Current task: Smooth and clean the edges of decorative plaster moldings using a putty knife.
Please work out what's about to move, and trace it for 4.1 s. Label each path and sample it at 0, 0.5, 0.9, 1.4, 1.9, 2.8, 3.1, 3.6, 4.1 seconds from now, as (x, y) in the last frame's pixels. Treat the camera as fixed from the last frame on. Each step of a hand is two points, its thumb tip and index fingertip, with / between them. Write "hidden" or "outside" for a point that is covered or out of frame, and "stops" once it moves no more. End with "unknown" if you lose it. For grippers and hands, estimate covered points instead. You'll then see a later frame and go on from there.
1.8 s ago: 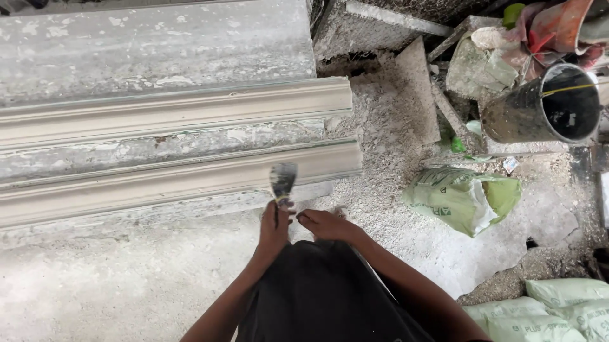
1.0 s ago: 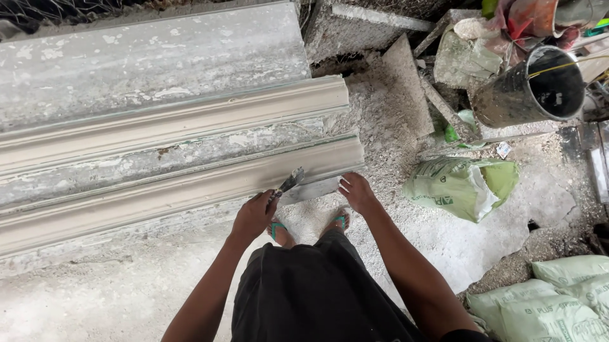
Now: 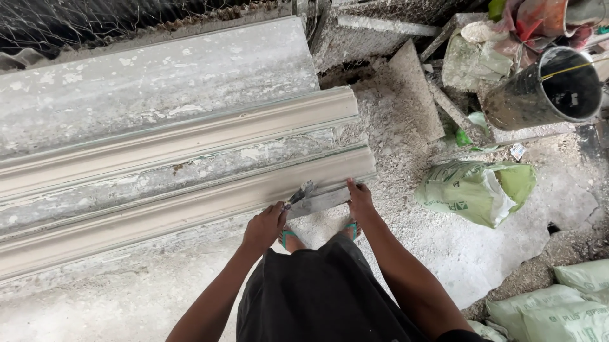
plaster-stained putty knife: (298, 195) (302, 195) (301, 195) (317, 190) (317, 192) (333, 191) (339, 191) (339, 191) (348, 193)
left hand: (285, 213)/(282, 204) (291, 215)/(287, 204) (288, 214)/(284, 204) (305, 208)/(300, 200) (304, 210)/(299, 201) (321, 210)/(315, 201) (328, 209)/(322, 200) (328, 208)/(321, 199) (338, 209)/(331, 201)
right hand: (349, 175)/(351, 184) (346, 177)/(349, 185) (344, 177)/(347, 184) (345, 178)/(348, 186) (347, 180)/(350, 188) (349, 183)/(349, 189) (354, 184)/(353, 189) (360, 182)/(362, 190) (365, 184)/(362, 188)

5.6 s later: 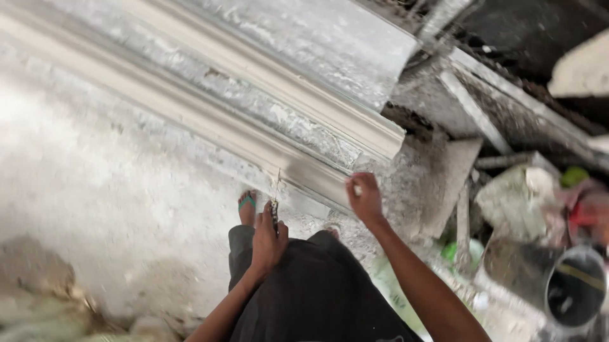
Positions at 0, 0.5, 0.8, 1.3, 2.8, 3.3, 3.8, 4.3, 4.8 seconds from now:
plaster-stained putty knife: (276, 198) (326, 193) (330, 193) (331, 192) (308, 179) (278, 157) (269, 147) (241, 118) (206, 98)
left hand: (280, 224)/(270, 202) (348, 215)/(327, 204) (353, 213)/(332, 204) (354, 210)/(333, 201) (330, 196)/(309, 185) (299, 179)/(278, 167) (292, 168)/(273, 156) (261, 133)/(245, 129) (229, 120)/(209, 109)
right hand: (347, 180)/(348, 182) (335, 192)/(330, 178) (337, 189)/(330, 177) (336, 190)/(328, 176) (332, 188)/(325, 174) (332, 185)/(325, 172) (323, 176)/(315, 162) (259, 129)/(253, 110) (260, 127)/(250, 109)

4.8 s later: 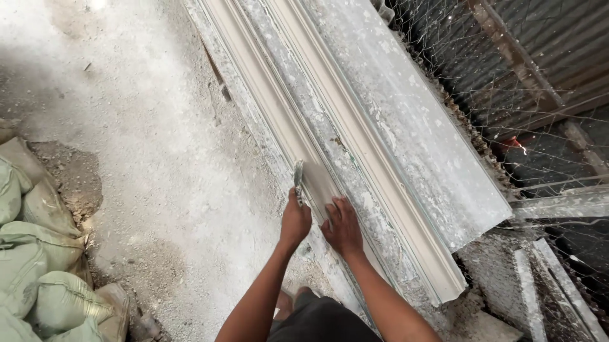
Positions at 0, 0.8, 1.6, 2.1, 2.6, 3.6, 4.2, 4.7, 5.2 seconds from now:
plaster-stained putty knife: (299, 180) (305, 183) (287, 155) (277, 146) (264, 102) (250, 71) (240, 50) (244, 54) (232, 31)
left hand: (308, 205)/(296, 188) (314, 212)/(302, 192) (293, 182)/(281, 163) (282, 174)/(273, 157) (269, 128)/(260, 112) (256, 95)/(249, 82) (244, 71)/(236, 61) (249, 78)/(239, 59) (237, 50)/(229, 43)
right hand: (327, 221)/(327, 203) (317, 198)/(320, 186) (303, 184)/(307, 169) (294, 173)/(294, 156) (269, 105)/(270, 91) (268, 99)/(265, 80) (273, 94)/(272, 77) (255, 69)/(254, 46) (248, 60)/(248, 39)

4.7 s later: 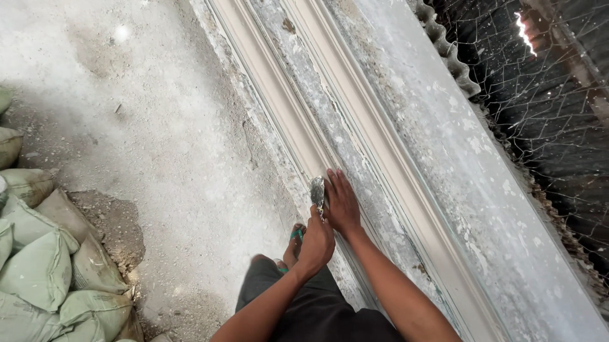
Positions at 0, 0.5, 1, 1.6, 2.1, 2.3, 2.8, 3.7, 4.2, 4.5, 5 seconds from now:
plaster-stained putty knife: (318, 196) (301, 165) (295, 158) (274, 124) (271, 117) (263, 103) (255, 96) (222, 46) (234, 59) (232, 53) (214, 20)
left hand: (325, 223)/(315, 204) (308, 189)/(296, 175) (301, 184)/(292, 170) (282, 142)/(274, 134) (277, 138)/(273, 130) (269, 124)/(262, 117) (266, 122)/(256, 110) (228, 64)/(222, 60) (239, 79)/(233, 74) (237, 74)/(230, 67) (219, 40)/(215, 37)
right hand: (324, 201)/(324, 179) (320, 197)/(321, 178) (320, 198)/(319, 178) (286, 138)/(286, 121) (283, 134)/(283, 105) (281, 128)/(282, 105) (276, 127)/(276, 103) (255, 89)/(255, 69) (244, 58)/(242, 41) (242, 53)/(240, 36) (244, 56)/(240, 36)

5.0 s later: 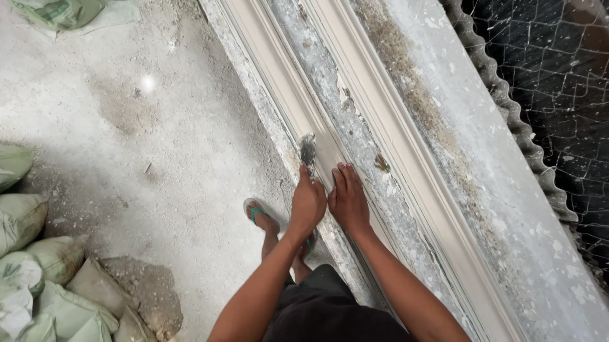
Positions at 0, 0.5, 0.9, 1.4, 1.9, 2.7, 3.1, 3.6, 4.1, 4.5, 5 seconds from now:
plaster-stained putty knife: (308, 155) (304, 155) (299, 143) (289, 125) (289, 120) (273, 91) (272, 84) (258, 58) (238, 19) (245, 8) outside
left hand: (317, 182)/(305, 168) (311, 182)/(301, 167) (307, 168)/(297, 157) (296, 149)/(286, 138) (295, 143)/(285, 134) (281, 111)/(273, 107) (280, 104)/(273, 101) (266, 79)/(258, 74) (244, 38)/(238, 38) (253, 23)/(247, 26) outside
right hand: (336, 189)/(335, 170) (333, 182)/(329, 165) (315, 151)/(312, 135) (313, 149)/(307, 131) (304, 124)/(303, 108) (300, 117)/(299, 101) (300, 113)/(298, 96) (300, 112)/(298, 94) (300, 108)/(297, 91) (264, 21)/(262, 10) (261, 22)/(261, 5)

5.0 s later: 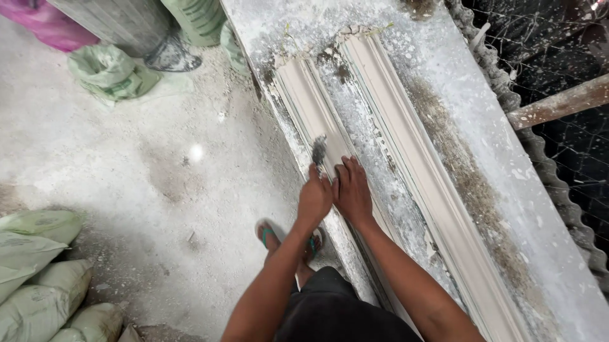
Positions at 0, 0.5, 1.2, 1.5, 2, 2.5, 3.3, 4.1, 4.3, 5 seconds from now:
plaster-stained putty knife: (319, 155) (314, 150) (311, 136) (310, 133) (300, 106) (302, 110) (292, 87) (291, 79) (292, 86) (279, 105)
left hand: (328, 176)/(317, 166) (321, 172)/(310, 163) (316, 158)/(307, 151) (316, 155)/(305, 147) (304, 128)/(296, 119) (308, 131)/(298, 124) (299, 111)/(290, 103) (300, 98)/(289, 92) (298, 105)/(289, 101) (283, 120)/(274, 117)
right hand: (337, 180)/(338, 165) (335, 181)/(337, 167) (322, 141)/(324, 125) (321, 138)/(323, 122) stops

